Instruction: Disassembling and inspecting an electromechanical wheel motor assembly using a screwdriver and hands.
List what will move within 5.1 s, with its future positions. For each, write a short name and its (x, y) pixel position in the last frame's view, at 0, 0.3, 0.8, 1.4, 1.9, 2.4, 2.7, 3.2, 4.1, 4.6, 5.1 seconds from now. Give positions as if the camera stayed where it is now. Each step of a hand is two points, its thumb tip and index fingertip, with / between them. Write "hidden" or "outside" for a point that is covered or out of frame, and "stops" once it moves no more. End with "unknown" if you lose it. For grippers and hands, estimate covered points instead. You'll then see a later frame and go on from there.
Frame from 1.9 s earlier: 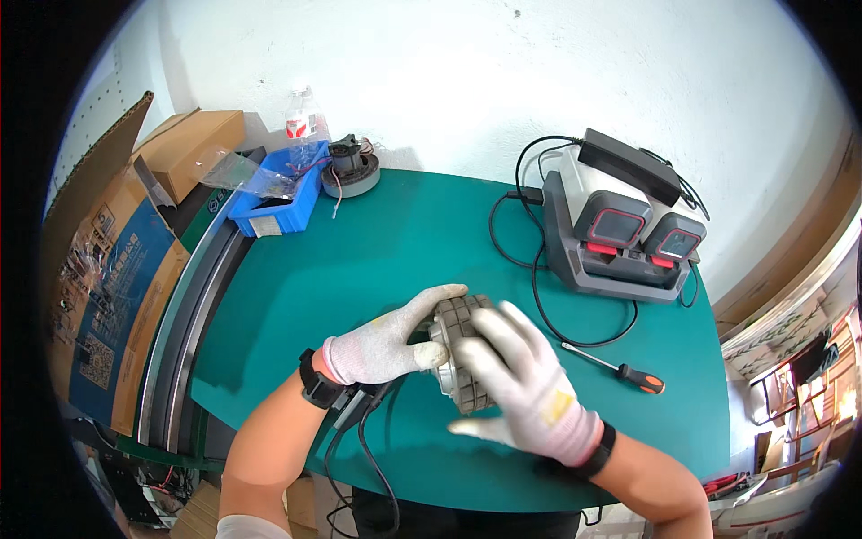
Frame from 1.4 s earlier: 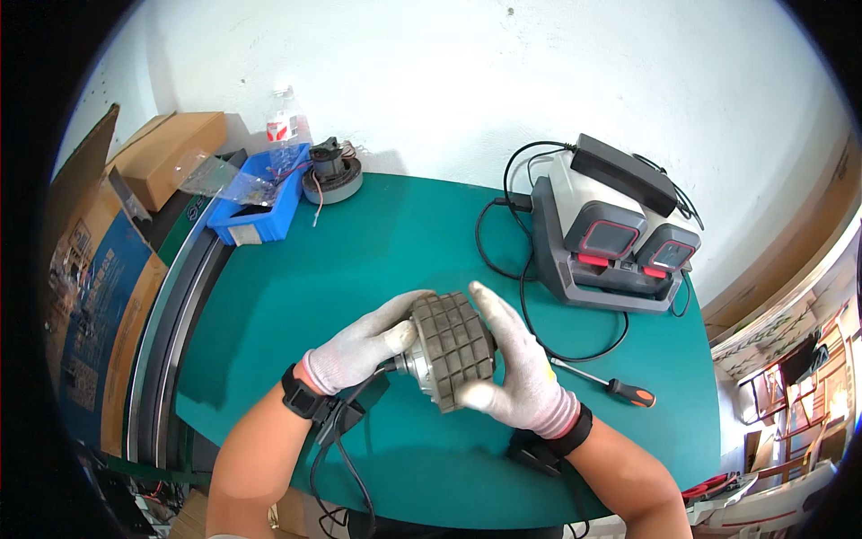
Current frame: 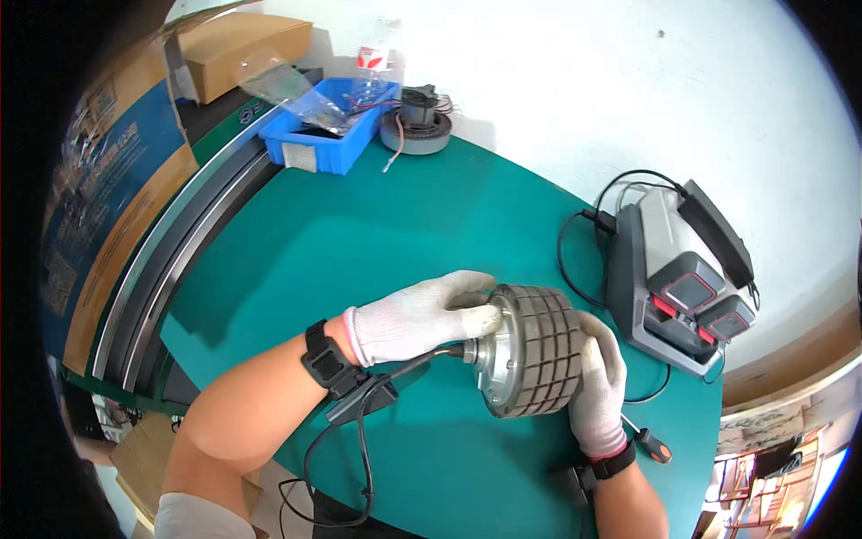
hub motor wheel with treaded tire: (531, 350) (503, 348) (506, 374) (510, 350) (519, 350) (517, 349) (516, 348) (518, 355) (539, 456) (531, 439) (500, 355)
thick black motor cable: (364, 404) (357, 383) (349, 405) (350, 394) (352, 400) (349, 400) (351, 397) (350, 405) (424, 476) (389, 433) (342, 349)
left hand: (496, 314)/(490, 287) (478, 316)/(477, 292) (485, 331)/(476, 306) (469, 337)/(430, 377) (478, 338)/(442, 369) (474, 324)/(446, 351) (468, 319)/(456, 338) (477, 341)/(430, 374) (489, 451)/(493, 425) (512, 421)/(510, 384) (456, 272)/(475, 282)
right hand: (598, 331)/(579, 313) (591, 319)/(562, 313) (556, 350)/(539, 375) (567, 343)/(544, 336) (578, 331)/(544, 333) (568, 331)/(543, 332) (565, 331)/(542, 331) (576, 340)/(554, 307) (490, 510)/(583, 450) (577, 462)/(609, 406) (563, 404)/(529, 413)

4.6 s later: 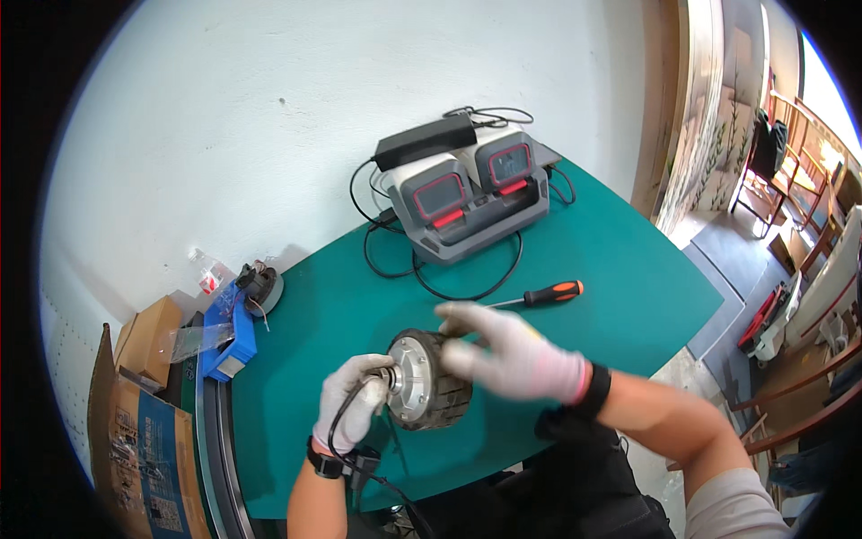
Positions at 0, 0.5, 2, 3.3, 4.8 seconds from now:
hub motor wheel with treaded tire: (428, 380) (378, 354) (392, 346) (442, 346) (446, 352)
thick black motor cable: (333, 438) (307, 424) (323, 421) (334, 386) (376, 401)
left hand: (381, 381)/(386, 363) (321, 340)/(340, 333) (344, 343)/(364, 336) (407, 328)/(408, 317) (383, 338)/(389, 318)
right hand: (449, 368)/(439, 317) (422, 344)/(435, 366) (436, 328)/(441, 329) (441, 286)/(446, 299) (442, 365)/(418, 323)

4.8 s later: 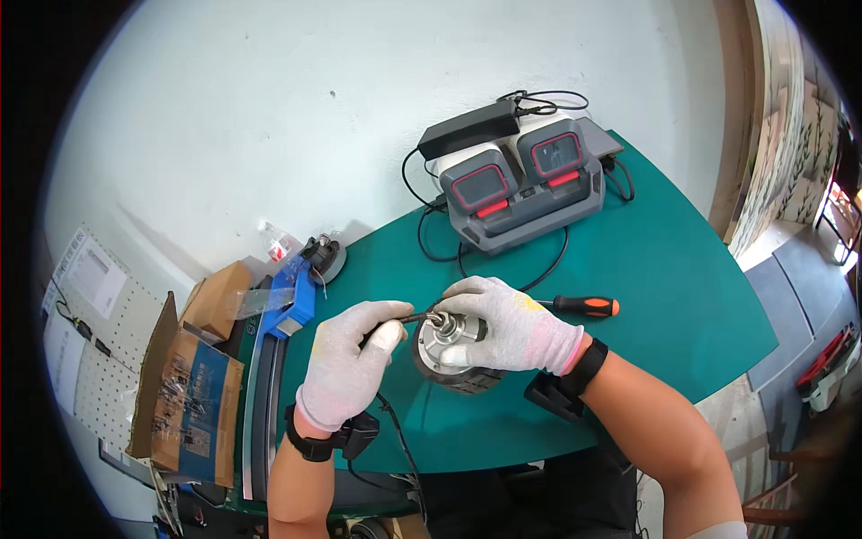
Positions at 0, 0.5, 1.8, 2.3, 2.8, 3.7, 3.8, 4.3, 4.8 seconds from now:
thick black motor cable: (376, 384) (369, 392) (409, 413) (437, 437) (440, 434) (443, 436) (445, 438) (455, 436) (448, 437)
left hand: (392, 330)/(403, 311) (394, 344)/(401, 320) (403, 441)/(409, 422) (431, 458)/(424, 441) (429, 465)/(420, 446) (429, 459)/(426, 448) (429, 461)/(426, 448) (436, 460)/(435, 448) (435, 468)/(431, 451)
right hand: (450, 361)/(440, 316) (443, 345)/(450, 307) (477, 316)/(464, 287) (448, 464)/(443, 442) (454, 456)/(451, 449) (448, 466)/(442, 454) (449, 465)/(443, 451) (462, 464)/(461, 457) (453, 466)/(444, 457)

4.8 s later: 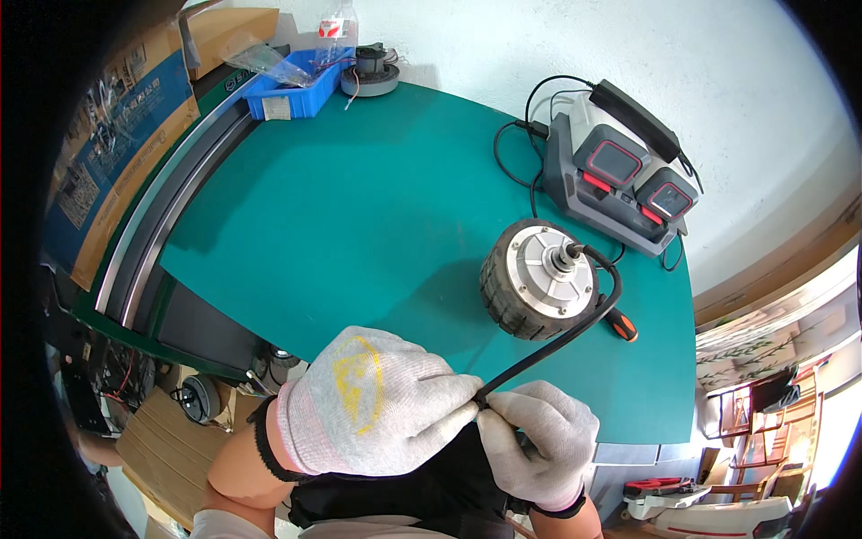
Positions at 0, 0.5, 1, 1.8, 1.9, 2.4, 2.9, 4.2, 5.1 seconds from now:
thick black motor cable: (504, 377) (508, 378) (516, 389) (514, 387) (512, 386) (482, 363) (464, 350) (416, 302) (424, 304)
screwdriver with black and orange handle: (614, 318) (614, 318) (614, 318) (614, 318) (614, 318) (614, 318) (602, 310) (632, 443) (477, 422)
left hand: (464, 409)/(469, 385) (466, 404)/(478, 390) (479, 414)/(488, 395) (479, 411)/(485, 393) (476, 410)/(482, 392) (467, 409)/(478, 394) (455, 380)/(468, 374) (407, 315)/(423, 334) (415, 318)/(435, 336)
right hand: (480, 413)/(488, 400) (481, 414)/(495, 405) (490, 418)/(501, 404) (490, 416)/(498, 404) (485, 416)/(494, 404) (578, 385)/(586, 371) (595, 340)/(627, 304) (642, 472)/(634, 445) (476, 431)/(474, 411)

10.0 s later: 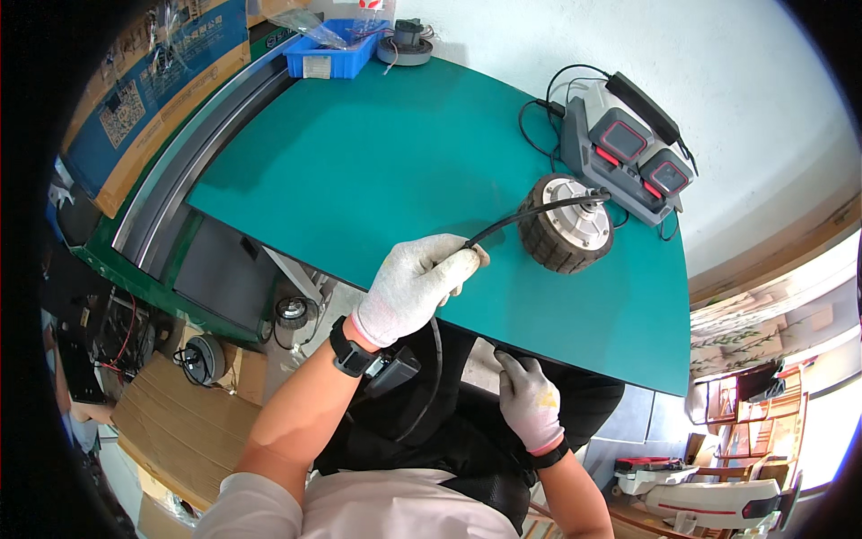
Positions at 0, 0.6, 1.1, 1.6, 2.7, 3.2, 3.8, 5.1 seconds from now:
thick black motor cable: (470, 243) (457, 238) (454, 242) (451, 250) (491, 341) (498, 326) (507, 284) (480, 435)
screwdriver with black and orange handle: (505, 352) (503, 382) (663, 362) (643, 310) hidden hidden hidden (591, 381)
left hand: (467, 255)/(481, 268) (453, 242)/(467, 259) (444, 257)/(462, 253) (443, 271)/(457, 256) (472, 367)/(497, 365) (479, 346)/(492, 345) (499, 282)/(512, 320) (358, 532)/(369, 528)
right hand: (507, 373)/(499, 356) (502, 412)/(499, 394) (650, 404)/(661, 379) (620, 346)/(638, 328) (529, 317)/(511, 303) (532, 302)/(505, 313) (535, 238)/(514, 263) outside/(378, 509)

